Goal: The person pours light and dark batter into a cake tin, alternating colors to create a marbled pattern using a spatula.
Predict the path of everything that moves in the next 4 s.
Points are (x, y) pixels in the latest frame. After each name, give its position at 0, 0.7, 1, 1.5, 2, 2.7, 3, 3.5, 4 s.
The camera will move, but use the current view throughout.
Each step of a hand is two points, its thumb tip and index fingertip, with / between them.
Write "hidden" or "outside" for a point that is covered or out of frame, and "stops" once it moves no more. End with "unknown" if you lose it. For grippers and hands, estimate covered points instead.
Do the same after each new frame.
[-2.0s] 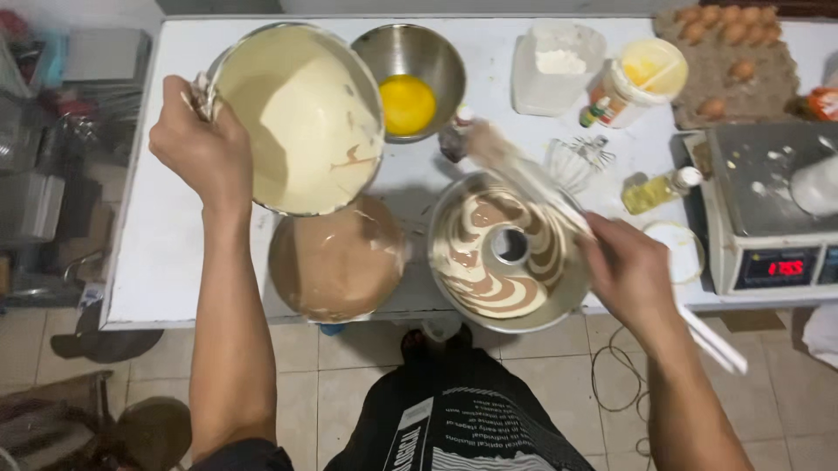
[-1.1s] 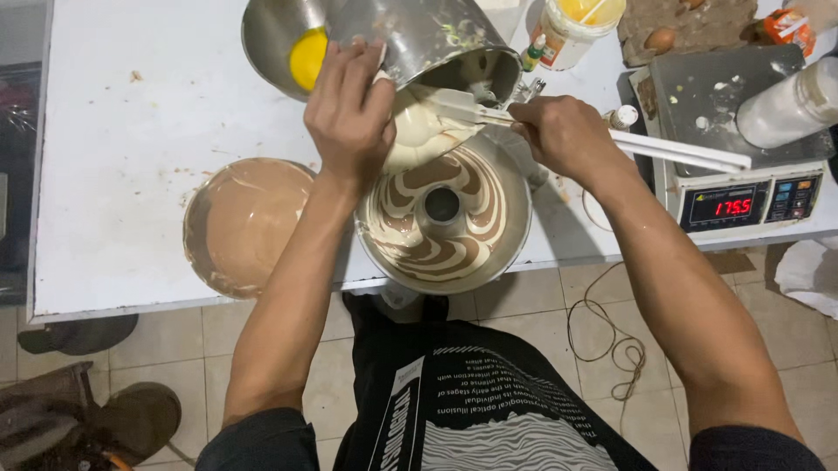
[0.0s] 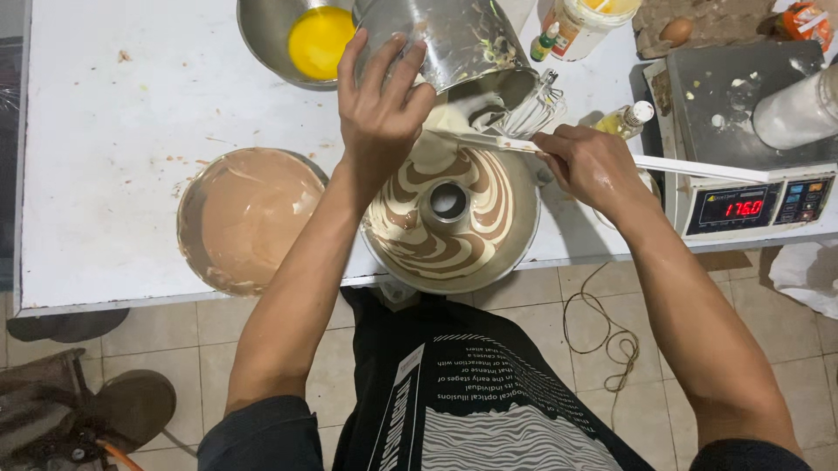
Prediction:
steel mixing bowl of light batter: (443, 59) (445, 59) (445, 57) (445, 54) (439, 46) (368, 44) (370, 49) (413, 56) (459, 44)
long white spatula: (592, 154) (599, 155) (593, 160) (595, 157) (603, 166) (582, 188) (580, 194) (603, 168) (599, 160)
left hand: (414, 69)/(411, 104) (414, 68)/(412, 105) (414, 71)/(412, 105) (414, 69)/(412, 102) (395, 52)/(401, 80) (226, 25)/outside (237, 25)/(242, 25) (348, 52)/(358, 48) (397, 53)/(412, 77)
right hand: (546, 152)/(536, 146) (541, 146)/(548, 154) (545, 157)/(536, 152) (548, 146)/(547, 149) (551, 162)/(539, 153) (549, 178)/(539, 166) (552, 183)/(540, 170) (563, 148)/(571, 157) (553, 160)/(548, 146)

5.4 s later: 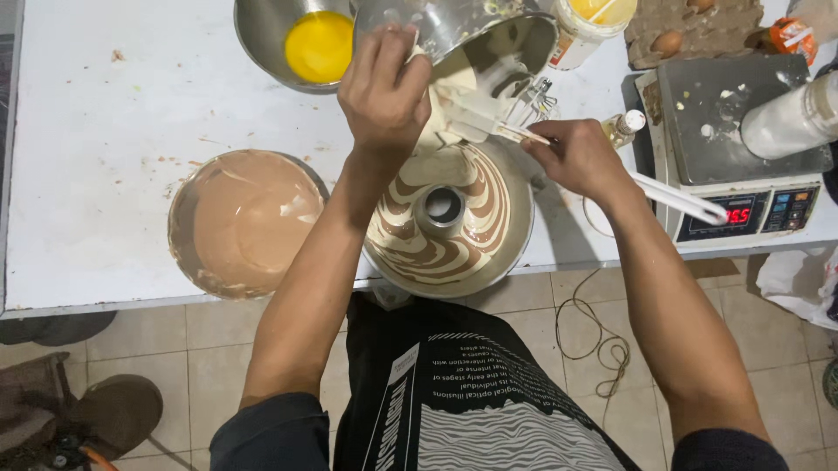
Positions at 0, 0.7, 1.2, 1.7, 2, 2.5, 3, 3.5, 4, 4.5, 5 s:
steel mixing bowl of light batter: (454, 52) (435, 43) (427, 45) (134, 66) (70, 88) (121, 97) stops
steel bowl of chocolate batter: (247, 224) (247, 224) (247, 224) (247, 224) (247, 224) (241, 223) (274, 152) (440, 93) (459, 97) (452, 79) (328, 62)
long white spatula: (583, 157) (581, 187) (567, 195) (571, 212) (571, 236) (558, 230) (560, 213) (596, 156) (591, 178) (586, 183) (586, 197)
left hand: (400, 67)/(410, 74) (348, 21)/(355, 48) (343, 28)/(352, 30) outside (22, 164)/outside (209, 246)/(207, 250) (214, 196)/(222, 206) (370, 79)/(367, 99) (376, 90)/(380, 99) (370, 73)/(375, 72) (254, 124)/(221, 113)
right hand: (529, 144)/(532, 141) (542, 183)/(530, 173) (538, 189)/(533, 178) (544, 199)/(541, 188) (538, 214)/(541, 210) (526, 206)/(532, 208) (533, 200)/(531, 184) (542, 142)/(539, 144) (544, 171)/(533, 160) (546, 173)/(533, 164) (541, 191)/(535, 182)

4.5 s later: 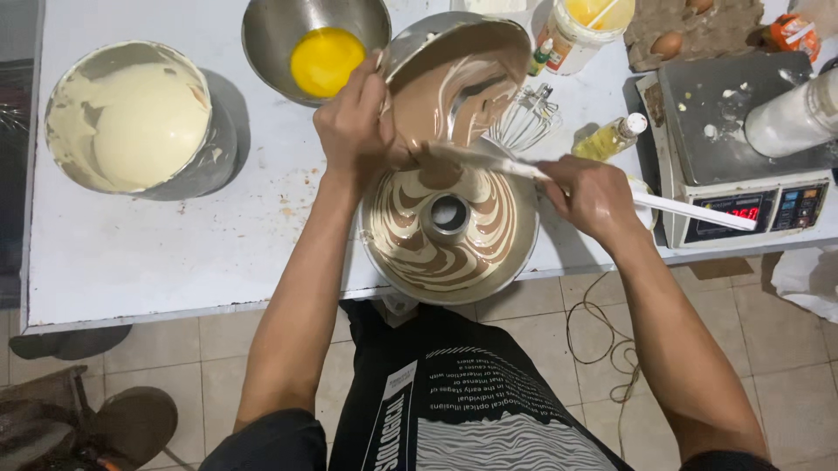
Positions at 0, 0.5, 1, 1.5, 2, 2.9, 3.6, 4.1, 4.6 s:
steel mixing bowl of light batter: (138, 120) (138, 120) (138, 120) (138, 121) (76, 66) (399, 17) (446, 43) (452, 58) (422, 48)
steel bowl of chocolate batter: (452, 92) (332, 79) (257, 259) (252, 236) stops
long white spatula: (589, 187) (590, 201) (569, 223) (490, 209) (340, 99) (606, 106) (577, 160) (572, 183) (573, 209)
left hand: (373, 89)/(377, 88) (262, 141)/(231, 131) (217, 319)/(224, 321) (115, 172)/(114, 172) (4, 51)/outside (309, 3)/(326, 27) (402, 53)/(405, 86) (402, 65)/(408, 101) (335, 20)/(354, 13)
right hand: (549, 179)/(536, 170) (545, 196)/(538, 187) (538, 206)/(538, 191) (479, 202)/(473, 200) (290, 76)/(265, 38) (493, 94)/(458, 71) (529, 148)/(527, 137) (532, 173)/(531, 160) (538, 193)/(531, 179)

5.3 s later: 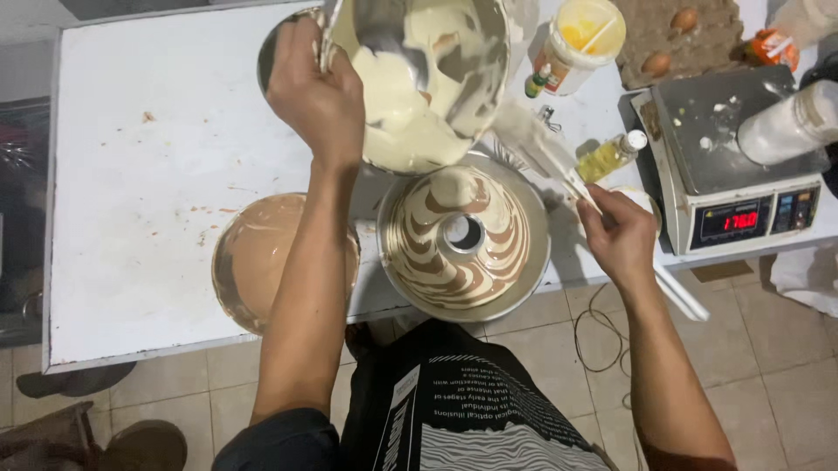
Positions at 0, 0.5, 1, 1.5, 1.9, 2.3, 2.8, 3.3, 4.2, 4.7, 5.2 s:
steel mixing bowl of light batter: (419, 76) (431, 60) (150, 72) (143, 162) stops
steel bowl of chocolate batter: (284, 264) (284, 264) (284, 264) (284, 264) (281, 248) (355, 180) (403, 155) (430, 120) (450, 112) (429, 108) (393, 102)
long white spatula: (602, 212) (563, 202) (602, 221) (575, 234) (524, 219) (497, 202) (580, 83) (602, 53) (613, 186) (590, 191) (578, 211)
left hand: (324, 57)/(328, 36) (349, 42)/(352, 5) (48, 91)/(33, 99) (111, 240)/(130, 264) (228, 306)/(227, 311) (287, 225)/(286, 227) (319, 165)/(316, 146) (372, 130)/(363, 109) (378, 120)/(380, 99) (353, 110)/(351, 100) (310, 116)/(305, 116)
right hand: (581, 200)/(585, 184) (549, 195)/(546, 175) (577, 209)/(563, 178) (549, 224)/(540, 197) (497, 216)/(491, 207) (461, 181)/(453, 165) (507, 112)/(473, 100) (519, 96)/(509, 97) (561, 175)/(552, 161) (563, 183)/(553, 163) (560, 209)/(553, 189)

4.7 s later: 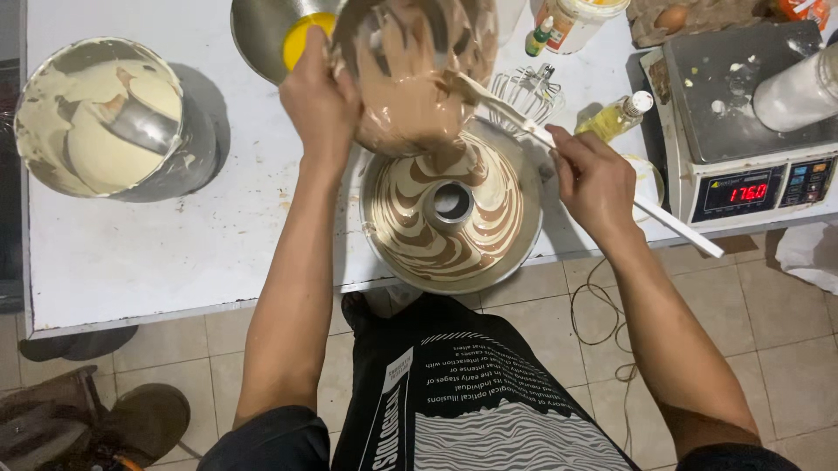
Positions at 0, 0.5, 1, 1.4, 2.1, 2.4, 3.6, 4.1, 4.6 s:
steel mixing bowl of light batter: (111, 120) (111, 120) (111, 120) (111, 120) (111, 120) (111, 120) (152, 139) (169, 144) (104, 152)
steel bowl of chocolate batter: (414, 68) (375, 61) (353, 51) (322, 50) (278, 207) (255, 228) stops
long white spatula: (587, 164) (574, 186) (566, 165) (617, 142) (513, 188) (430, 189) outside (173, 77) (193, 108)
left hand: (332, 68)/(328, 57) (286, 75)/(280, 75) (271, 72)/(260, 56) (235, 92)/(223, 95) (225, 260)/(236, 252) (189, 252)/(194, 254) (30, 109)/(64, 136) (79, 119)/(73, 114) (25, 143)/(14, 129)
right hand: (559, 154)/(549, 132) (554, 182)/(549, 161) (539, 157)/(527, 134) (592, 142)/(550, 118) (501, 193)/(493, 167) (412, 186)/(410, 168) (110, 57)/(118, 69) (149, 118)/(162, 128) (139, 140)/(153, 147)

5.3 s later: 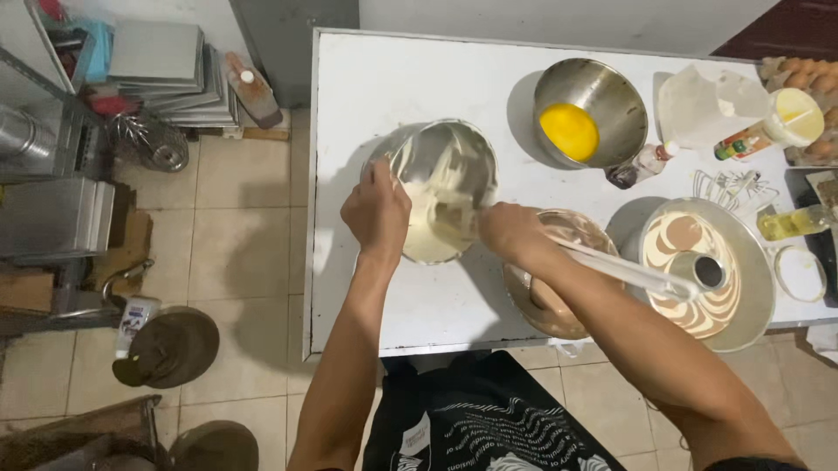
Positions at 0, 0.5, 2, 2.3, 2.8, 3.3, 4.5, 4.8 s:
steel mixing bowl of light batter: (432, 191) (428, 186) (447, 173) (472, 146) (486, 165) (482, 168) (501, 170) (517, 155)
long white spatula: (563, 249) (566, 253) (576, 168) (592, 266) (586, 240) (600, 229) (620, 191) (714, 173)
left hand: (389, 181)/(386, 182) (369, 191)/(373, 189) (393, 138)/(398, 152) (415, 127)/(418, 116) (431, 150)/(437, 138) (426, 148)/(428, 140) (421, 125)/(420, 132) (456, 120)/(466, 112)
right hand: (499, 223)/(502, 227) (489, 236)/(492, 241) (489, 181)/(490, 189) (522, 232)/(520, 234) (509, 228)/(511, 233) (517, 225)/(517, 231) (526, 169)/(505, 146) (571, 145)/(569, 141)

